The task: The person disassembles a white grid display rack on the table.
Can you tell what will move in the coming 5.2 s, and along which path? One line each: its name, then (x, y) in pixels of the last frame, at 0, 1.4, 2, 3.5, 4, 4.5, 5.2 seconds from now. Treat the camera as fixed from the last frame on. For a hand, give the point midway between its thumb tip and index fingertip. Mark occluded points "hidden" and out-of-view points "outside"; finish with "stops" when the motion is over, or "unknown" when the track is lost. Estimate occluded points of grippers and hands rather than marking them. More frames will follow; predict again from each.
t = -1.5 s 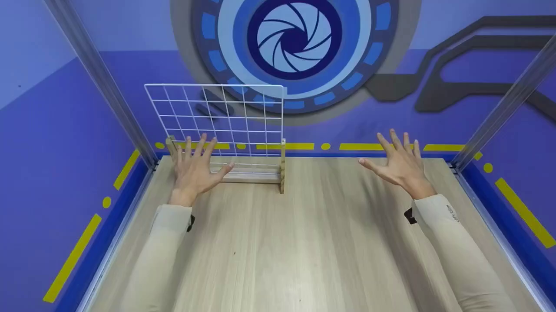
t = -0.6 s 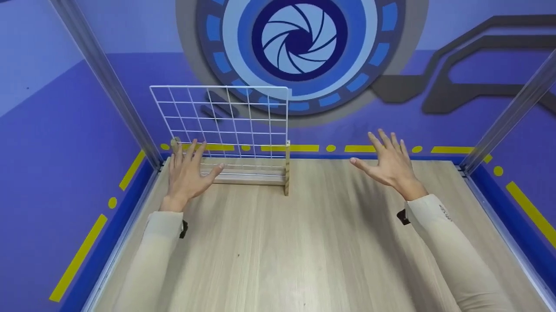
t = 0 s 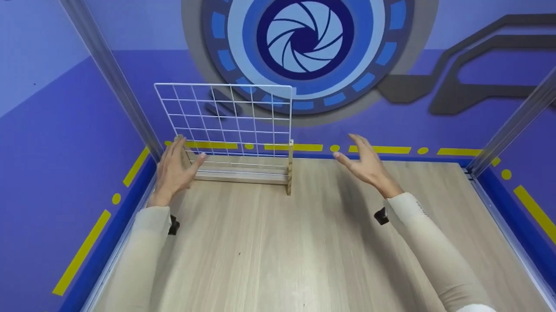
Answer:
white wire grid panel: (232, 132) (232, 132) (231, 132) (227, 137) (226, 139) (224, 141) (223, 143)
wooden rack stand: (239, 178) (240, 178) (239, 178) (236, 184) (236, 186) (235, 188) (236, 191)
left hand: (200, 150) (180, 140) (179, 142) (173, 154) (171, 158) (170, 162) (169, 169)
right hand: (345, 147) (294, 147) (293, 147) stops

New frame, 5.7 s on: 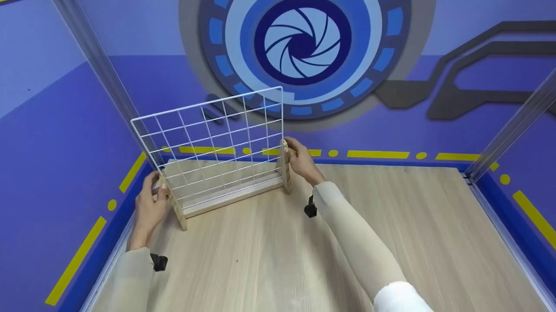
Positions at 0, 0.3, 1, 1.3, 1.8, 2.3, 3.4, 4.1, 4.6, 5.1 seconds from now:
left hand: (167, 182) (168, 187) (169, 200) (172, 202) (173, 208) stops
right hand: (288, 147) (287, 146) (286, 145) (283, 144) (279, 141) (276, 140) (268, 148) (244, 158) (232, 161) (227, 162)

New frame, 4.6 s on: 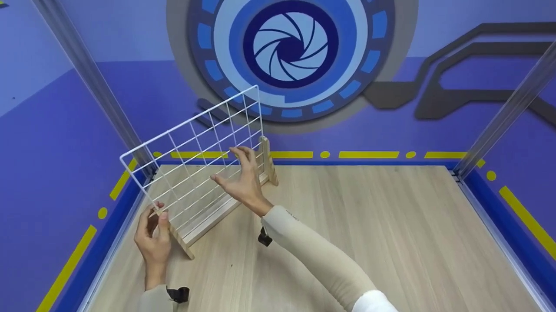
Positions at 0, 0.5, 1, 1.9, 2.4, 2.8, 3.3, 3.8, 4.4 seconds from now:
white wire grid panel: (207, 165) (207, 164) (206, 164) (207, 163) (205, 162) (204, 159) (204, 155) (201, 149) (198, 144)
right hand: (224, 165) (219, 166) (217, 168) (218, 167) (217, 166) (217, 163) (215, 160) (214, 155) (211, 151)

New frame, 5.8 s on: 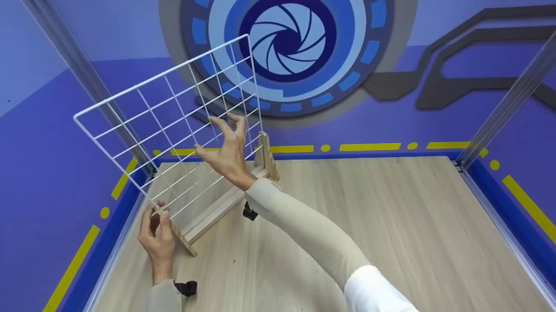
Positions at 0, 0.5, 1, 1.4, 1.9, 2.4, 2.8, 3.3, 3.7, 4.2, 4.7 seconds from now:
white wire grid panel: (189, 129) (187, 124) (185, 121) (184, 118) (182, 116) (180, 117) (183, 116) (197, 113) (209, 114) (221, 122) (231, 132)
right hand: (206, 136) (204, 132) (203, 128) (202, 125) (200, 124) (199, 125) (202, 123) (215, 121) (226, 123) (236, 129) (244, 138)

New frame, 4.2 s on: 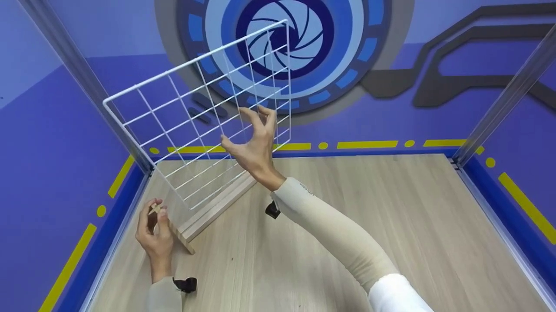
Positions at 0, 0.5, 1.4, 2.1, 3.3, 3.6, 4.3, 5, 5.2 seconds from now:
white wire grid panel: (218, 120) (228, 130) (242, 143) (255, 149) (286, 152) (294, 153) (313, 156) (329, 159) (332, 159)
right hand: (233, 127) (241, 136) (253, 148) (266, 154) (294, 159) (301, 160) (319, 161) (333, 163) (337, 162)

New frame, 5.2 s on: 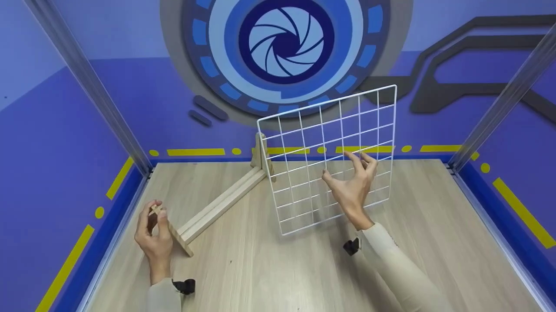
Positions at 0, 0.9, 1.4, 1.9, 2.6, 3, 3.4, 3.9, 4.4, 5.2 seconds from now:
white wire grid panel: (331, 162) (342, 169) (344, 174) (345, 179) (346, 183) (346, 186) (346, 187) (347, 189) stops
right hand: (336, 165) (346, 168) (347, 172) (347, 174) (347, 177) (346, 181) (345, 183) (346, 185) (345, 185) (345, 189)

